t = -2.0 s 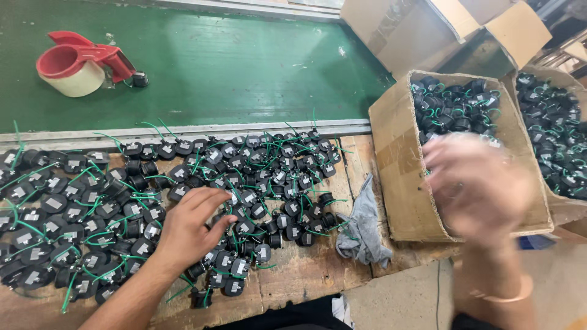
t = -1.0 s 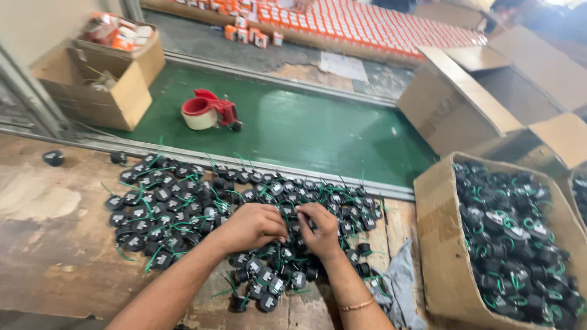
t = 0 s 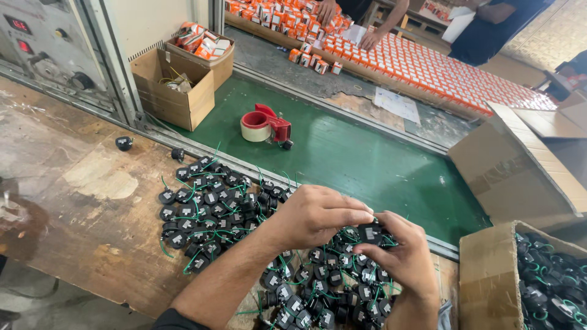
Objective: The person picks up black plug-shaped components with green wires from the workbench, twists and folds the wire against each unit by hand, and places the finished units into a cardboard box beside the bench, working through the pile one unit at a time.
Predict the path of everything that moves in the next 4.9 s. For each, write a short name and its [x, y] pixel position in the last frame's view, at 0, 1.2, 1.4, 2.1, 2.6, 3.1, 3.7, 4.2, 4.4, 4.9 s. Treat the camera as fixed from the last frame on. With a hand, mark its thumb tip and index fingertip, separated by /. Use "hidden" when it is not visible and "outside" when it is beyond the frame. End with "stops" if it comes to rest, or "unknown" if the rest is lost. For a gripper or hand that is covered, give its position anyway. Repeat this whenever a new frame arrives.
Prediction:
black plug unit with green wire: [370, 234] [391, 254] [389, 251] [334, 256] [372, 245] hidden hidden hidden hidden hidden
black plug unit with green wire: hidden hidden hidden [322, 251] [357, 234] [348, 242] [343, 244] [355, 269] [359, 270] [351, 243]
left hand: [346, 222]/[365, 219] [319, 205]/[313, 196] [301, 226]/[301, 215] [341, 228]/[351, 222] [341, 231]/[343, 223] [334, 216]/[344, 211] [351, 233]/[341, 221] [307, 238]/[314, 220] [307, 238]/[306, 235] [328, 227]/[333, 213]
right hand: [354, 255]/[369, 225] [355, 259]/[389, 238] [362, 247]/[388, 236] [311, 268]/[319, 244] [335, 242]/[350, 227] [322, 257]/[338, 234] [321, 252]/[338, 230] [337, 293]/[336, 252] [333, 283]/[344, 258] [325, 259]/[331, 222]

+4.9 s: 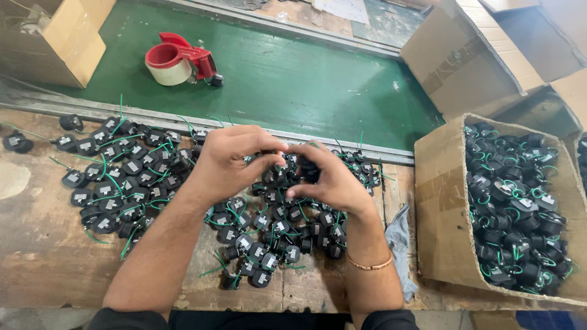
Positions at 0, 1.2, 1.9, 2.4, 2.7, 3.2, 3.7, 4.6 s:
black plug unit with green wire: [278, 172] [318, 177] [343, 176] [291, 194] [311, 182] [303, 185] [318, 189] [316, 195]
black plug unit with green wire: hidden hidden hidden [271, 187] [292, 173] [285, 171] [292, 175] [288, 187]
left hand: [280, 163]/[281, 147] [279, 178]/[282, 158] [246, 162]/[254, 163] [281, 164]/[287, 158] [274, 161]/[285, 151] [291, 161]/[283, 149] [283, 161]/[296, 145] [276, 172]/[278, 167]
right hand: [288, 193]/[286, 156] [290, 190]/[310, 171] [303, 178]/[327, 167] [264, 205]/[271, 168] [276, 194]/[287, 162] [280, 182]/[295, 155] [284, 186]/[302, 160] [281, 203]/[289, 171]

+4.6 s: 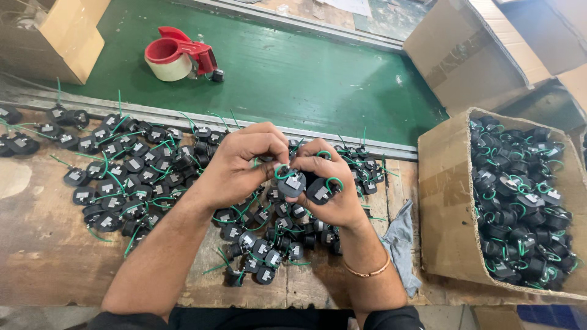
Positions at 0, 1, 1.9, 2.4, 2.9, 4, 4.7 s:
black plug unit with green wire: [319, 191] [497, 168] hidden hidden hidden hidden hidden
black plug unit with green wire: [291, 183] [534, 175] hidden hidden hidden hidden hidden
black plug unit with green wire: hidden hidden hidden hidden hidden [301, 174] [349, 157]
left hand: [279, 169]/[281, 163] [269, 212]/[283, 209] [261, 220]/[288, 194] [260, 211]/[271, 201] [282, 192]/[283, 187] [299, 180]/[288, 165] [256, 205]/[245, 183]
right hand: [284, 199]/[291, 168] [550, 186]/[562, 169] outside [573, 326]/outside [469, 300]/[482, 277] [293, 189]/[299, 164] [332, 167]/[343, 142]

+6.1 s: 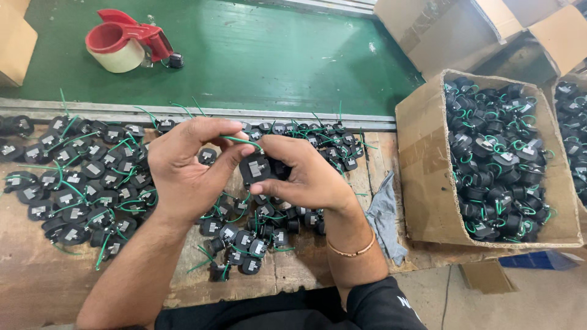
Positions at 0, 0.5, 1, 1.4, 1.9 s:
black plug unit with green wire: [255, 169] [266, 165] [297, 152] [314, 138] [321, 139]
left hand: [250, 145]/[239, 127] [263, 162]/[250, 151] [251, 149]/[240, 134] [241, 196]/[263, 158] [243, 178]/[256, 172]
right hand: [252, 192]/[257, 158] [260, 188]/[265, 154] [277, 168]/[287, 140] [297, 151]/[296, 105] [303, 144]/[293, 126]

